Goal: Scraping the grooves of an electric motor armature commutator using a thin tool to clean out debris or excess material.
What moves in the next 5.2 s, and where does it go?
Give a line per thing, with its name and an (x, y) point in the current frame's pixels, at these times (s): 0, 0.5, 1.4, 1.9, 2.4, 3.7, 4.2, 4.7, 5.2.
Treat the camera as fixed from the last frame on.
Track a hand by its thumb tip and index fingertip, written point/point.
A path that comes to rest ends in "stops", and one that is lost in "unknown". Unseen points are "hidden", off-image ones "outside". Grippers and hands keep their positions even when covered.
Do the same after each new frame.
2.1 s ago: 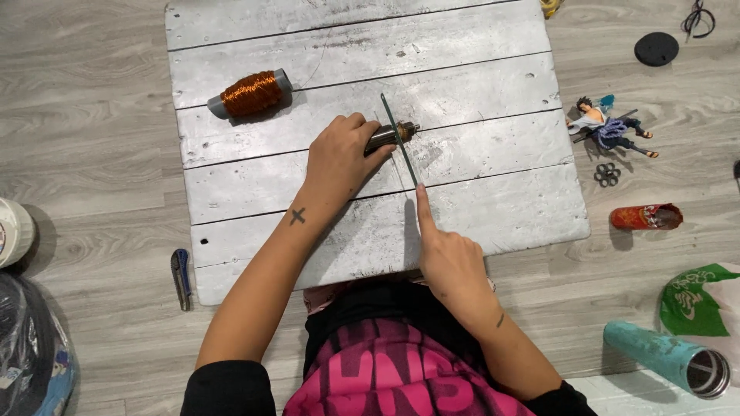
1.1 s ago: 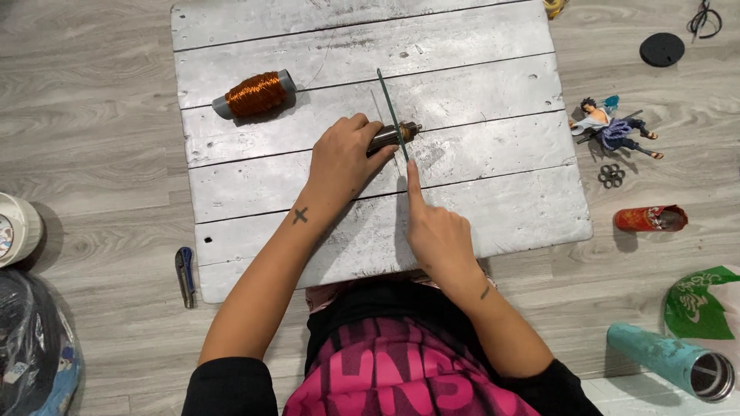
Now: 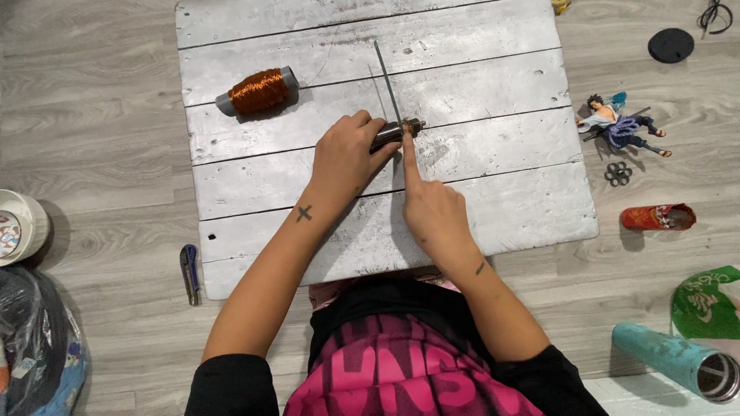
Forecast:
green hacksaw blade: (394, 103) (404, 137) (392, 108) (391, 103) (389, 101) (397, 124) (388, 100) (388, 100) (410, 153)
right hand: (421, 194)/(409, 136) (430, 226)/(416, 169) (425, 196)/(409, 139) (411, 175)/(404, 138) (412, 178)/(401, 132) (420, 201)/(408, 154) (413, 169)/(402, 127) (418, 173)/(404, 129) (438, 224)/(424, 181)

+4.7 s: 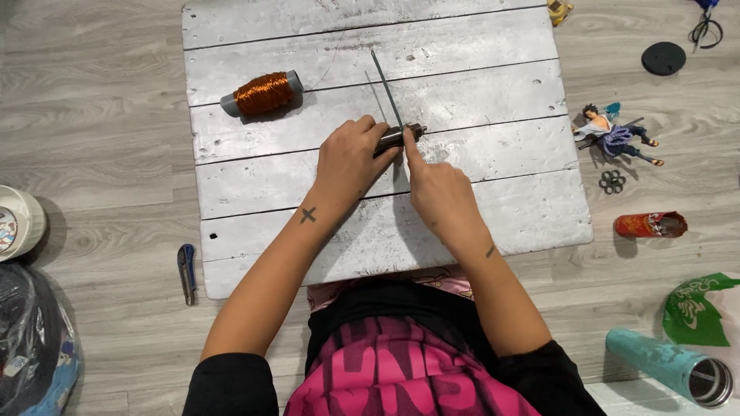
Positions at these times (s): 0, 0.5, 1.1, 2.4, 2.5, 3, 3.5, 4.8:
green hacksaw blade: (393, 104) (413, 156) (409, 147) (404, 142) (410, 159) (402, 134) (395, 111) (470, 198)
right hand: (420, 175)/(408, 132) (439, 225)/(426, 183) (431, 218)/(420, 176) (433, 226)/(416, 175) (438, 241)/(423, 188) (432, 220)/(415, 168) (426, 195)/(408, 145) (481, 250)/(482, 201)

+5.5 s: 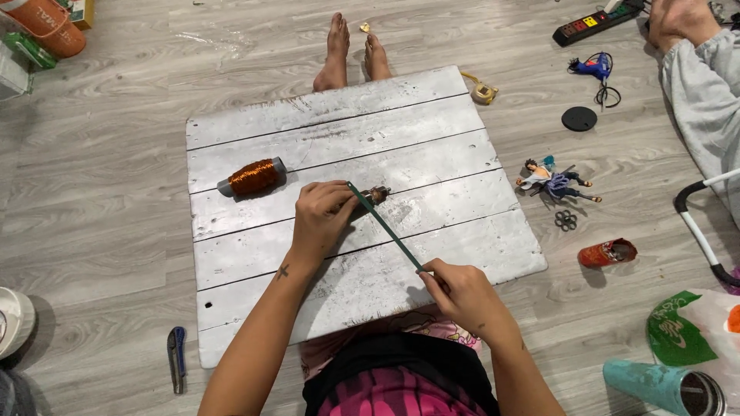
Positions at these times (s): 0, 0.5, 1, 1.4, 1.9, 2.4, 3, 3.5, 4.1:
electric motor armature: (357, 205) (355, 205) (340, 174) (344, 176) (342, 181) (343, 184) (340, 191) (350, 185) (336, 181)
green hacksaw blade: (397, 239) (404, 226) (338, 133) (338, 149) (335, 171) (342, 169) (345, 157) (328, 179) (334, 173)
left hand: (357, 199)/(355, 200) (369, 216)/(352, 191) (358, 178)/(345, 169) (361, 181)/(345, 175) (346, 181)/(347, 175) (353, 181)/(345, 171) (326, 175)/(354, 169) (355, 191)/(357, 172) (355, 186)/(354, 182)
right hand: (423, 278)/(424, 278) (428, 267)/(430, 272) (394, 148)/(401, 146) (388, 154)/(382, 147) (380, 171)/(378, 167) (382, 168)/(380, 167) (387, 160)/(388, 162) (378, 173)/(384, 176) (384, 168)/(387, 169)

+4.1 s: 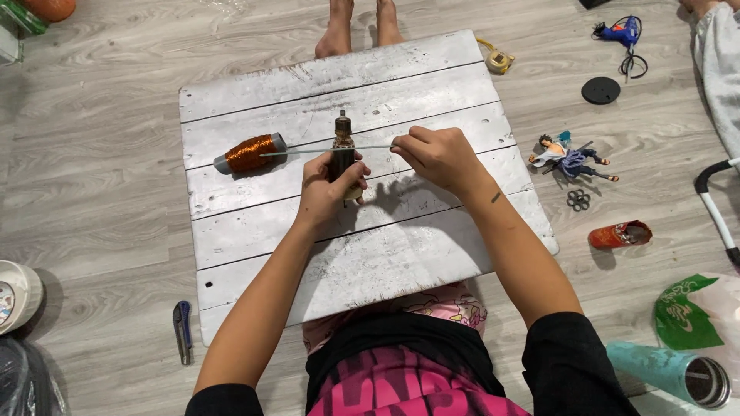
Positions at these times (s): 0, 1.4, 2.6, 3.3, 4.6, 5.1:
electric motor armature: (343, 158) (343, 160) (345, 161) (317, 153) (365, 141) (364, 143)
green hacksaw blade: (341, 149) (335, 150) (334, 152) (403, 108) (385, 125) (379, 122)
left hand: (363, 164)/(363, 160) (361, 162)/(361, 170) (364, 165)/(363, 177) (340, 154)/(337, 158) (373, 150)/(368, 134) (370, 151)/(366, 136)
right hand: (395, 144)/(398, 145) (387, 145)/(390, 146) (383, 147)/(389, 150) (421, 115)/(419, 121) (394, 191)/(395, 152) (389, 181)/(388, 143)

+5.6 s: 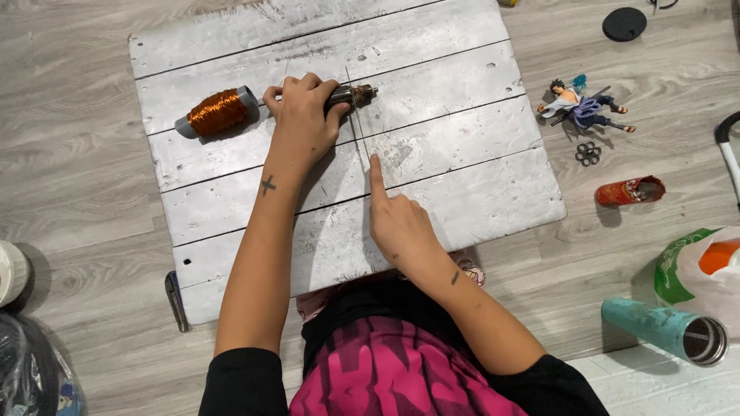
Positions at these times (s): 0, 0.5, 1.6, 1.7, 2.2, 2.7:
green hacksaw blade: (362, 131) (337, 67) (338, 69) (338, 70) (337, 73) (344, 91)
right hand: (389, 215)/(375, 157) (365, 135)/(355, 92) (362, 143)/(353, 97) (363, 144)/(353, 97) (364, 153)/(354, 103) (376, 174)/(360, 119)

